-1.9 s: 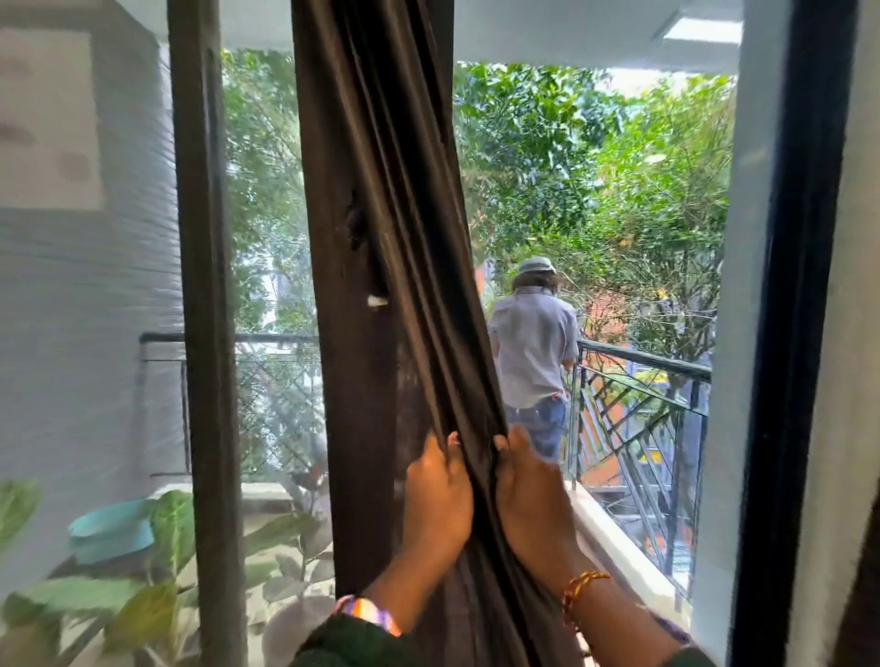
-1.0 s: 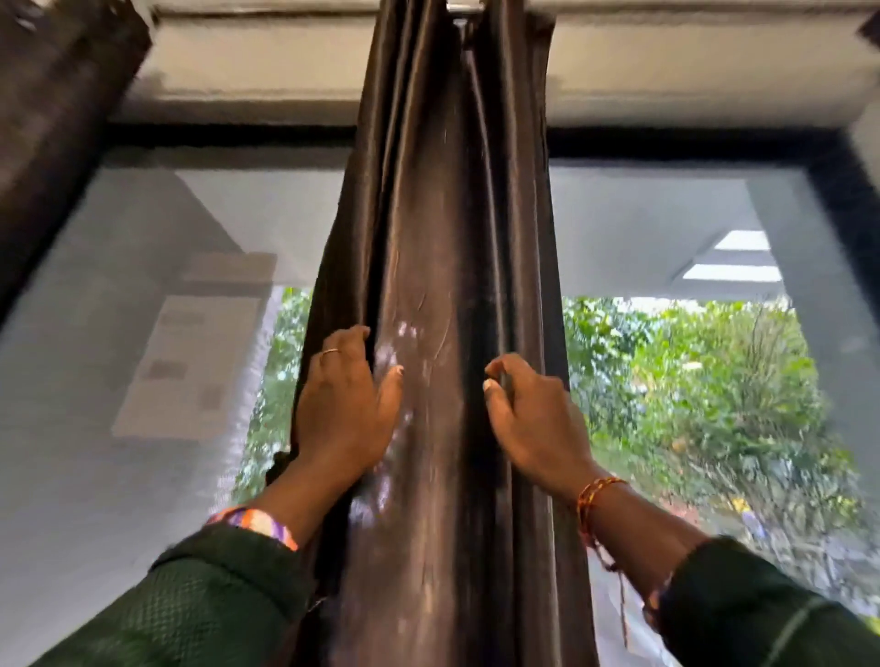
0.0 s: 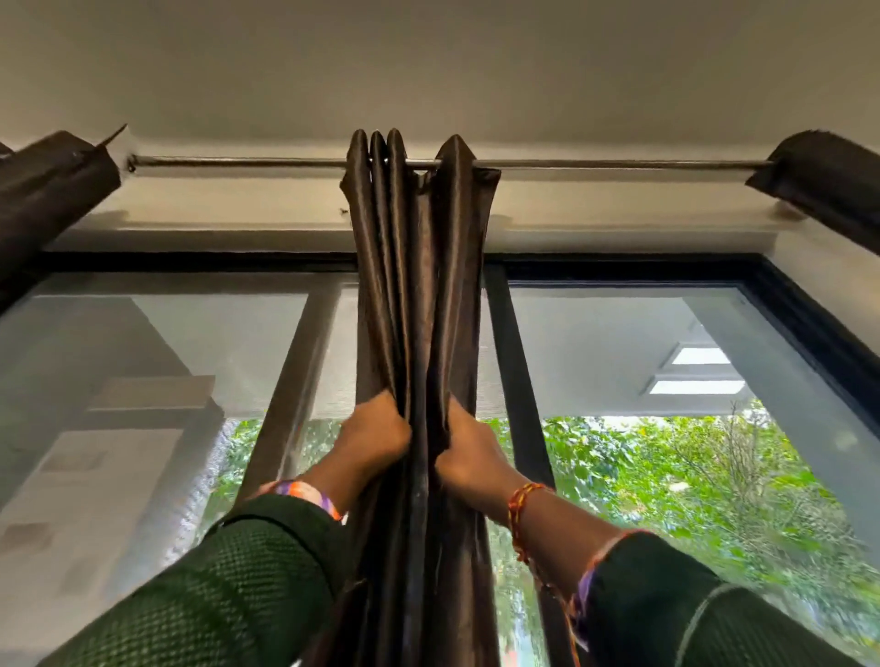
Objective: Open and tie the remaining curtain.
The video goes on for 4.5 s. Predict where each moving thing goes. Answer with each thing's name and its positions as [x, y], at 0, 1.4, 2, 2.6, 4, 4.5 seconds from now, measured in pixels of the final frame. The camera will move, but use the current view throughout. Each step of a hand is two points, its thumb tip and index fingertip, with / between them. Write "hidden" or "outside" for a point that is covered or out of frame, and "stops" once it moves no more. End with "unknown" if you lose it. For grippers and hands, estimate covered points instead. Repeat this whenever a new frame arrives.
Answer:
dark brown curtain: [419, 481] [369, 403] [227, 415] [245, 510] outside outside
left hand: [412, 419]/[404, 410] [345, 349]/[341, 341] [210, 358]/[215, 354] [305, 408]/[275, 420] unknown
right hand: [427, 441]/[422, 385] [320, 449]/[338, 367] [174, 464]/[194, 384] [180, 532]/[283, 439] unknown

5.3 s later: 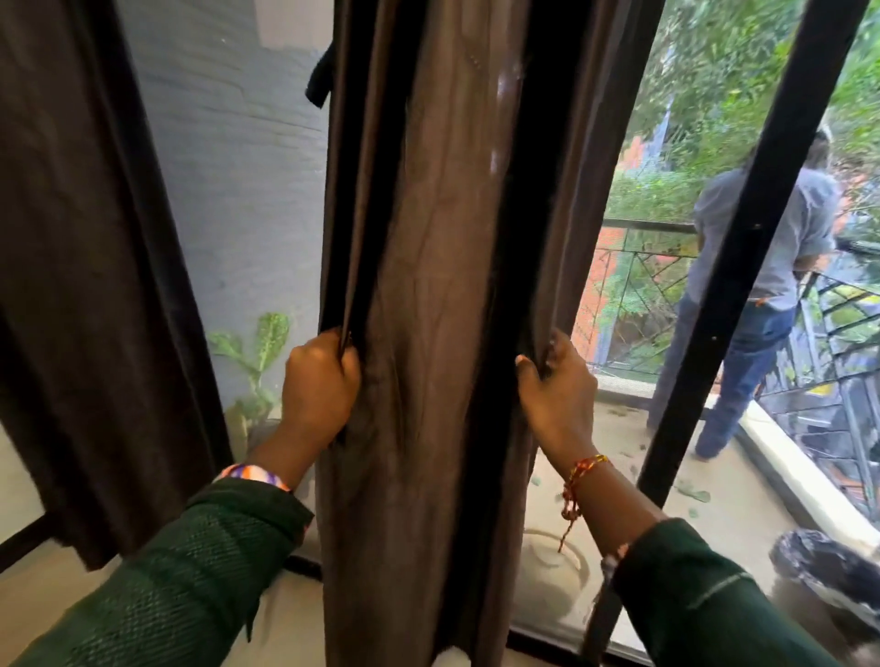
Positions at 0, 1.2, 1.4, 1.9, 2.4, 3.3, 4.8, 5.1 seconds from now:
dark brown curtain: [447, 275] [491, 296] [546, 320] [628, 355] [574, 350] [574, 287] [559, 245] [554, 252]
left hand: [343, 340]/[339, 355] [354, 348]/[346, 353] [420, 368]/[412, 380] [501, 414]/[504, 389] [368, 402]/[349, 322] [426, 391]/[451, 346] [445, 338]/[405, 267] [464, 321]/[467, 270]
right hand: [521, 359]/[553, 324] [544, 409]/[556, 424] [627, 460]/[637, 458] [558, 562]/[575, 477] [618, 460]/[724, 433] [688, 360]/[715, 338] [538, 367]/[618, 316] [547, 375]/[573, 337]

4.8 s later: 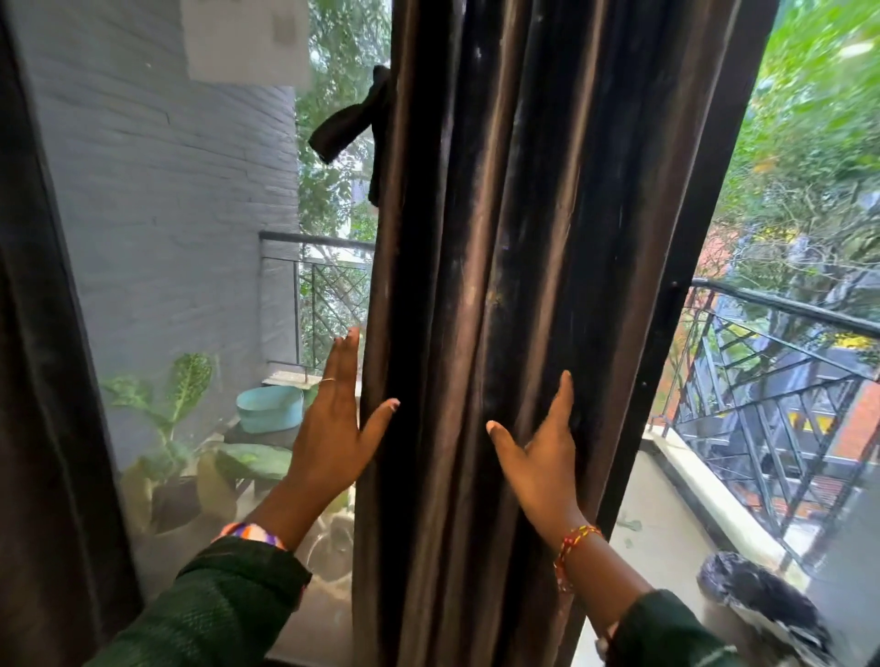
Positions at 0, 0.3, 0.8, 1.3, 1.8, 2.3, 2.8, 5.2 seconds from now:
dark brown curtain: [509, 303] [503, 307] [515, 318] [521, 335] [491, 327] [467, 343] [472, 343] outside
left hand: [395, 398]/[351, 327] [415, 379]/[417, 326] [451, 387]/[436, 375] [425, 404]/[415, 343] [451, 424]/[460, 445] [424, 428]/[425, 427] [441, 464]/[452, 450] [565, 51]/[550, 66]
right hand: [491, 424]/[566, 370] [500, 431]/[523, 390] [418, 477]/[431, 405] [564, 416]/[687, 374] [478, 496]/[479, 415] [404, 619]/[421, 509] [503, 352]/[467, 332] outside

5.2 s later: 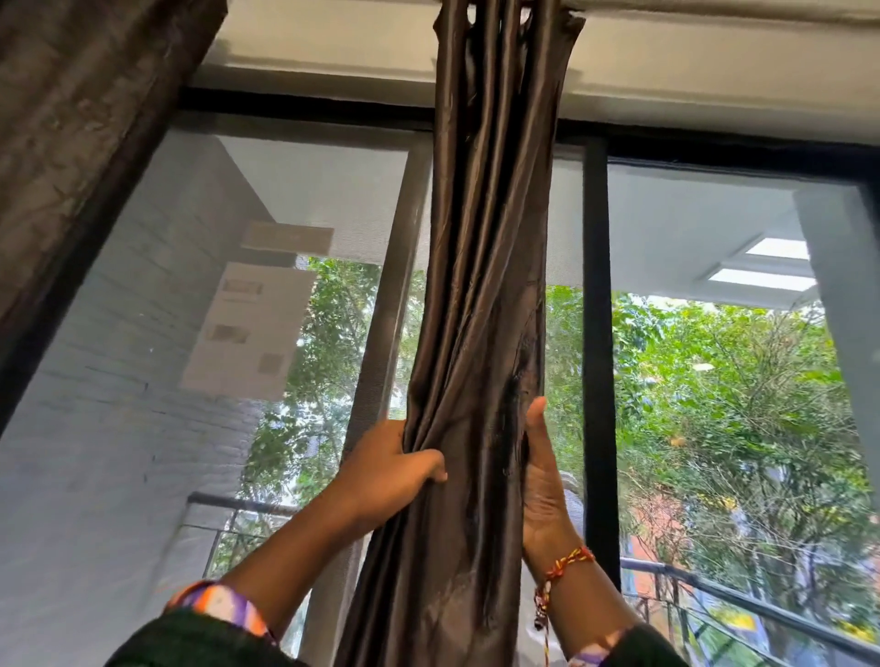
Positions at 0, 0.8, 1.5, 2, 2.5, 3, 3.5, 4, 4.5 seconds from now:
dark brown curtain: [474, 385] [521, 402] [508, 389] [367, 440] [314, 405] [291, 436] [362, 461] [388, 471] [397, 479]
brown fabric tieback strap: hidden hidden [517, 342] [382, 335] [313, 315] [320, 377] [416, 385] [420, 438] [424, 429]
left hand: [448, 473]/[446, 465] [496, 395]/[435, 346] [505, 394]/[523, 360] [356, 379]/[385, 388] [324, 329]/[342, 322] [311, 391]/[307, 375] [371, 415]/[370, 398] [399, 427]/[387, 432] [394, 397]/[395, 429]
right hand: [519, 399]/[443, 406] [599, 344]/[529, 287] [517, 309]/[513, 314] [392, 320]/[387, 313] [295, 305]/[333, 328] [298, 372]/[283, 387] [395, 376]/[398, 391] [386, 475]/[383, 455] [402, 440]/[416, 471]

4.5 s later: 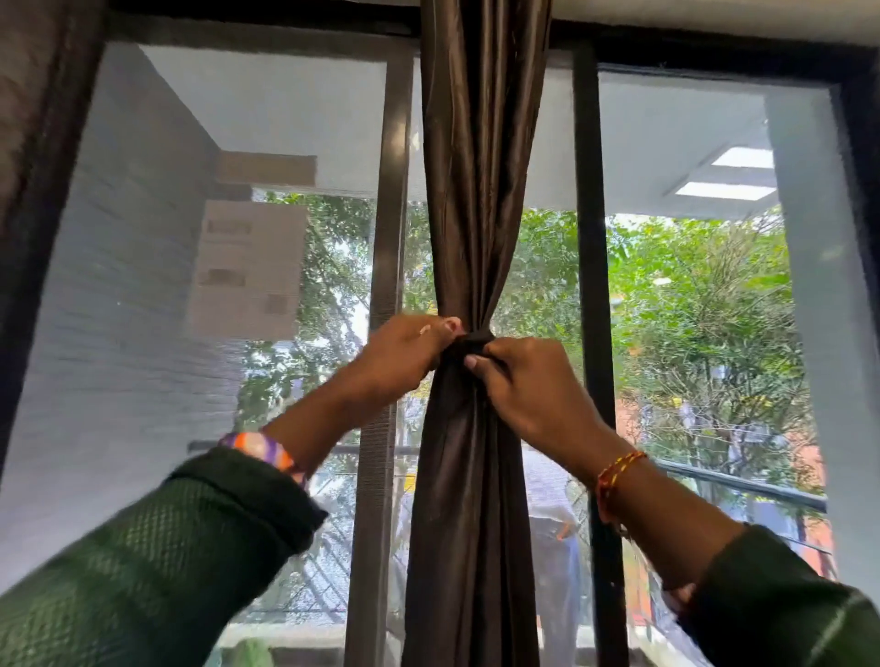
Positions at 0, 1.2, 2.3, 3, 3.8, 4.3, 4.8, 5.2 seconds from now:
dark brown curtain: [467, 385] [453, 268] [547, 218] [608, 316] hidden hidden hidden hidden
dark brown curtain: [30, 138] [30, 138] [30, 138] [30, 138] [30, 138] [30, 138] outside outside
brown fabric tieback strap: [470, 345] [446, 369] [446, 369] [446, 369] hidden hidden hidden hidden
left hand: [456, 316]/[462, 343] [456, 156]/[450, 176] [675, 93]/[662, 107] [481, 275]/[478, 282] [18, 328]/[30, 333] outside outside outside
right hand: [469, 352]/[479, 378] [486, 184]/[533, 163] [654, 112]/[655, 102] [544, 238]/[560, 202] [95, 345]/[88, 348] outside outside outside

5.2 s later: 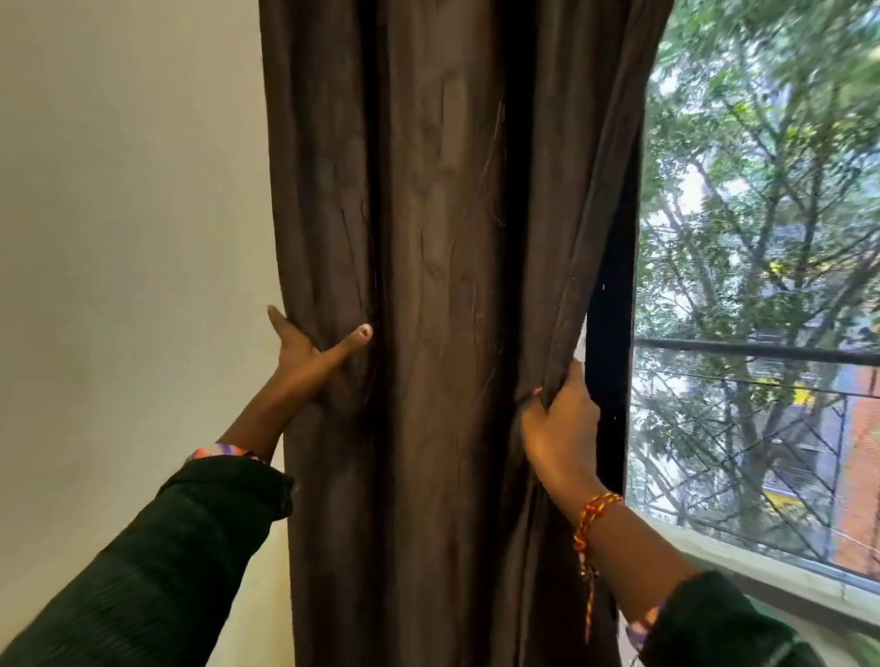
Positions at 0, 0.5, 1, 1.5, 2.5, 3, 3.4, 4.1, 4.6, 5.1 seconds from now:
dark brown curtain: [433, 316] [494, 317] [705, 263] outside outside outside outside outside outside [472, 4]
left hand: [377, 322]/[275, 302] [467, 334]/[477, 340] [813, 291]/[784, 298] unknown
right hand: [538, 391]/[555, 352] [596, 421]/[594, 391] outside unknown

